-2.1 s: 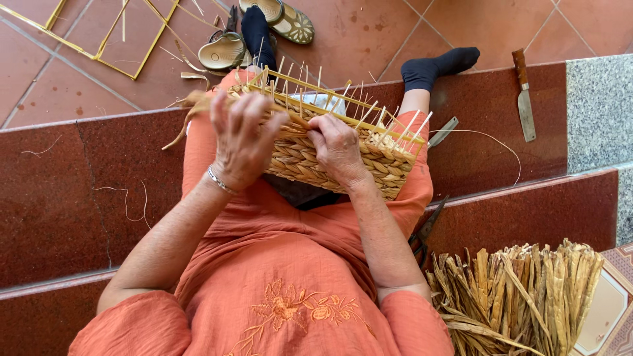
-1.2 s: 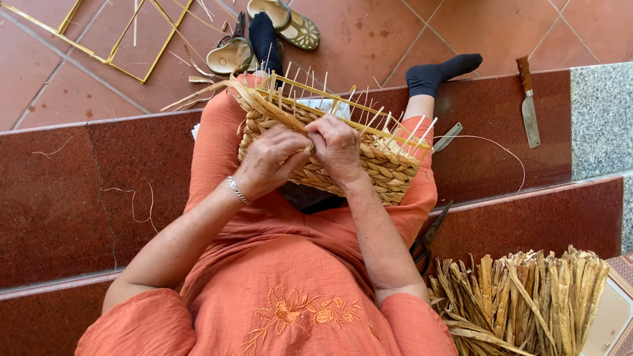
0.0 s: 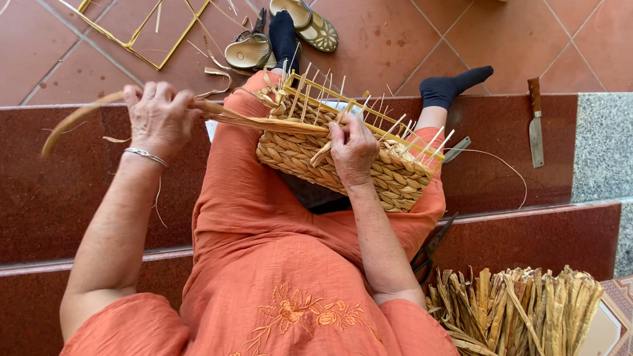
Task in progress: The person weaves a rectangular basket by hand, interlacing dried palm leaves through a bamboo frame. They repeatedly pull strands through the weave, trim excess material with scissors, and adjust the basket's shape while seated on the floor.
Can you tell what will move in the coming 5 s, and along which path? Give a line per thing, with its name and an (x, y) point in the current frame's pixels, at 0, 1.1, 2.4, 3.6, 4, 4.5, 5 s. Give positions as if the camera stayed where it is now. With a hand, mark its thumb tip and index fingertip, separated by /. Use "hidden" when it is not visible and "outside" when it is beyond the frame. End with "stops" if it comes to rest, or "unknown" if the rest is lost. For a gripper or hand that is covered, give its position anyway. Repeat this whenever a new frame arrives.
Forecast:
partly woven rectangular basket: (344, 154) (349, 152) (348, 153) (342, 148) (346, 153) (317, 162) (295, 154)
left hand: (203, 106)/(192, 102) (319, 124)/(317, 123) (291, 118)/(285, 114) (264, 99)/(255, 96) (256, 117)/(256, 117) (210, 128)/(213, 126) (216, 138)/(223, 136)
right hand: (331, 119)/(340, 117) (329, 131)/(330, 122) (318, 117)/(324, 120) (322, 122)/(332, 108) (419, 186)/(427, 184) (433, 290)/(436, 288) (477, 313)/(483, 311)

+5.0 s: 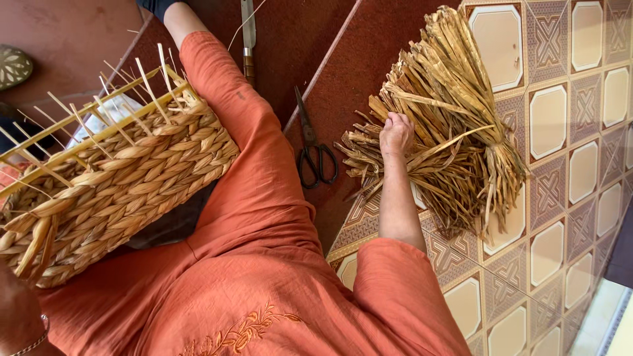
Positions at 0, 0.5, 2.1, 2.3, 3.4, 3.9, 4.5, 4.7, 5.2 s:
partly woven rectangular basket: (114, 178) (96, 170) (92, 148) (94, 144) (104, 136) (103, 139) (100, 138) (98, 137) (103, 138)
long dried leaf strand: (405, 117) (341, 111) hidden hidden outside outside outside outside outside
left hand: (14, 259)/(17, 250) (130, 205)/(130, 199) unknown
right hand: (386, 113)/(387, 106) (328, 108)/(331, 105) (108, 164)/(98, 152) (60, 147)/(36, 131) (52, 147)/(48, 143) (34, 151)/(11, 154) (51, 151)/(35, 149) (40, 151)/(27, 150) (42, 155)/(35, 151)

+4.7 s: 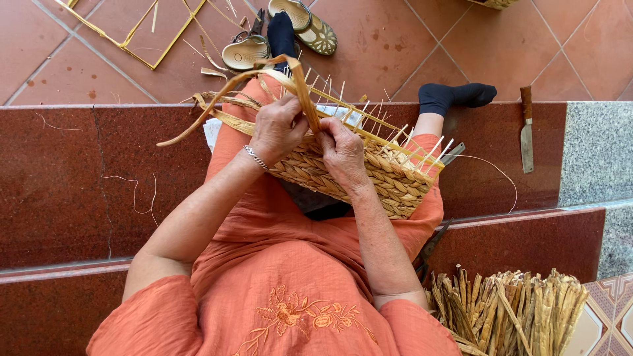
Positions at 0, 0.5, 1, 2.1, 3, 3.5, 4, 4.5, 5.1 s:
long dried leaf strand: (272, 67) (251, 102) (244, 118) (259, 49) (274, 99) (249, 102) (243, 98) (178, 57) (269, 71)
left hand: (304, 116)/(306, 107) (290, 145)/(296, 126) (268, 130)/(264, 126) (284, 115)/(285, 112) (280, 114)/(284, 88) (263, 111)/(257, 103) (263, 136)/(259, 116) (262, 93)/(274, 89) (276, 117)/(274, 101)
right hand: (318, 130)/(316, 124) (311, 129)/(312, 125) (309, 125)/(314, 132) (305, 126)/(304, 118) (301, 123)/(297, 115) (303, 112)/(305, 113) (299, 113)/(291, 103) (286, 115)/(291, 111) (296, 108)/(305, 102)

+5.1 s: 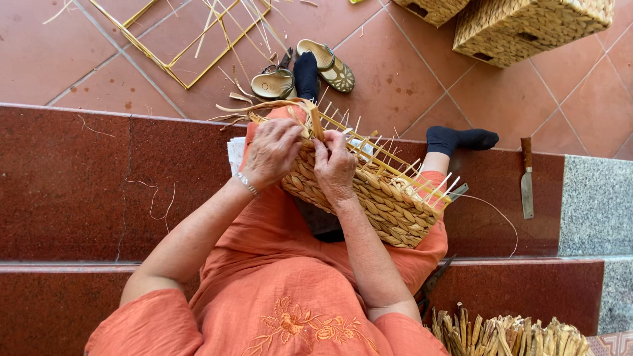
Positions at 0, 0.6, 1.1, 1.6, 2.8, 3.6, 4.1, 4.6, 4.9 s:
partly woven rectangular basket: (363, 184) (367, 177) (345, 162) (345, 168) (358, 178) (367, 185) stops
long dried leaf strand: (297, 103) (297, 91) (314, 63) (268, 79) (416, 178) (240, 113) (270, 115) (220, 174) (286, 154)
left hand: (298, 144)/(299, 129) (314, 120)/(318, 121) (321, 115)/(328, 107) (313, 107)/(312, 103) (309, 118)/(311, 116) (208, 80)/(224, 94) (284, 140)/(279, 128) (292, 161)/(283, 157) (299, 164)/(289, 147)
right hand: (317, 138)/(325, 134) (306, 133)/(316, 121) (303, 119)/(314, 124) (304, 111)/(323, 81) (386, 153)/(384, 149) (345, 160)/(342, 151) (316, 141)/(317, 135) stops

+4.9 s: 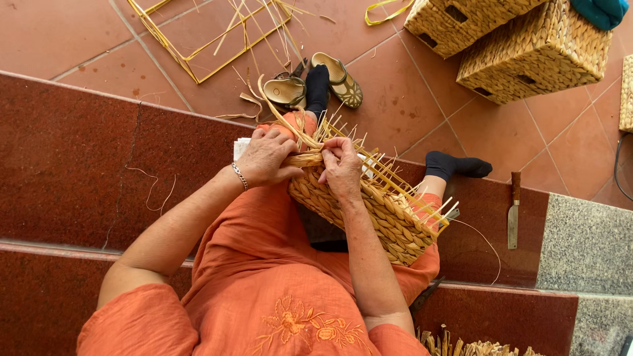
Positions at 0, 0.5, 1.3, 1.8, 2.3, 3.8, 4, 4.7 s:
partly woven rectangular basket: (366, 200) (368, 199) (368, 171) (366, 210) (358, 212) (352, 208) stops
long dried leaf strand: (292, 160) (261, 118) (341, 123) (307, 214) (252, 240) (333, 253) (283, 248) (317, 264)
left hand: (304, 172)/(295, 154) (325, 130)/(318, 126) (314, 139)/(304, 117) (312, 224)/(303, 188) (287, 292)/(291, 281) (401, 224)/(404, 215) (383, 242)/(384, 239) (353, 228)/(362, 226)
right hand: (325, 148)/(327, 145) (321, 143)/(328, 143) (414, 155)/(434, 164) (430, 239)/(440, 240) (411, 240)/(416, 227) (406, 240)/(407, 234) (403, 238)/(406, 232) (402, 231)/(403, 237)

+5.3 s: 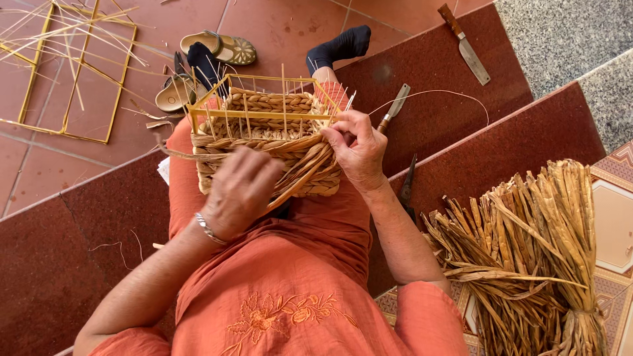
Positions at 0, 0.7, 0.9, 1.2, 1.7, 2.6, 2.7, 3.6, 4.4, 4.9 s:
long dried leaf strand: (282, 195) (270, 198) (333, 79) (398, 78) (402, 72) (277, 183) (272, 193) (252, 194) (250, 208) (205, 178)
left hand: (275, 168)/(275, 159) (317, 154)/(316, 137) (331, 149)/(348, 134) (309, 181)/(316, 147) (295, 173)/(310, 146) (276, 184)/(284, 172) (280, 195)/(291, 175) (299, 155)/(305, 137) (295, 200)/(289, 180) (266, 168)/(265, 155)
right hand: (325, 128)/(337, 118) (321, 151)/(326, 130) (336, 130)/(335, 126) (341, 130)/(347, 124) (405, 78)/(400, 74) (338, 144)/(336, 134) (343, 135)/(344, 130) (315, 161)/(312, 159) (320, 125)/(329, 117) (320, 161)/(313, 136)

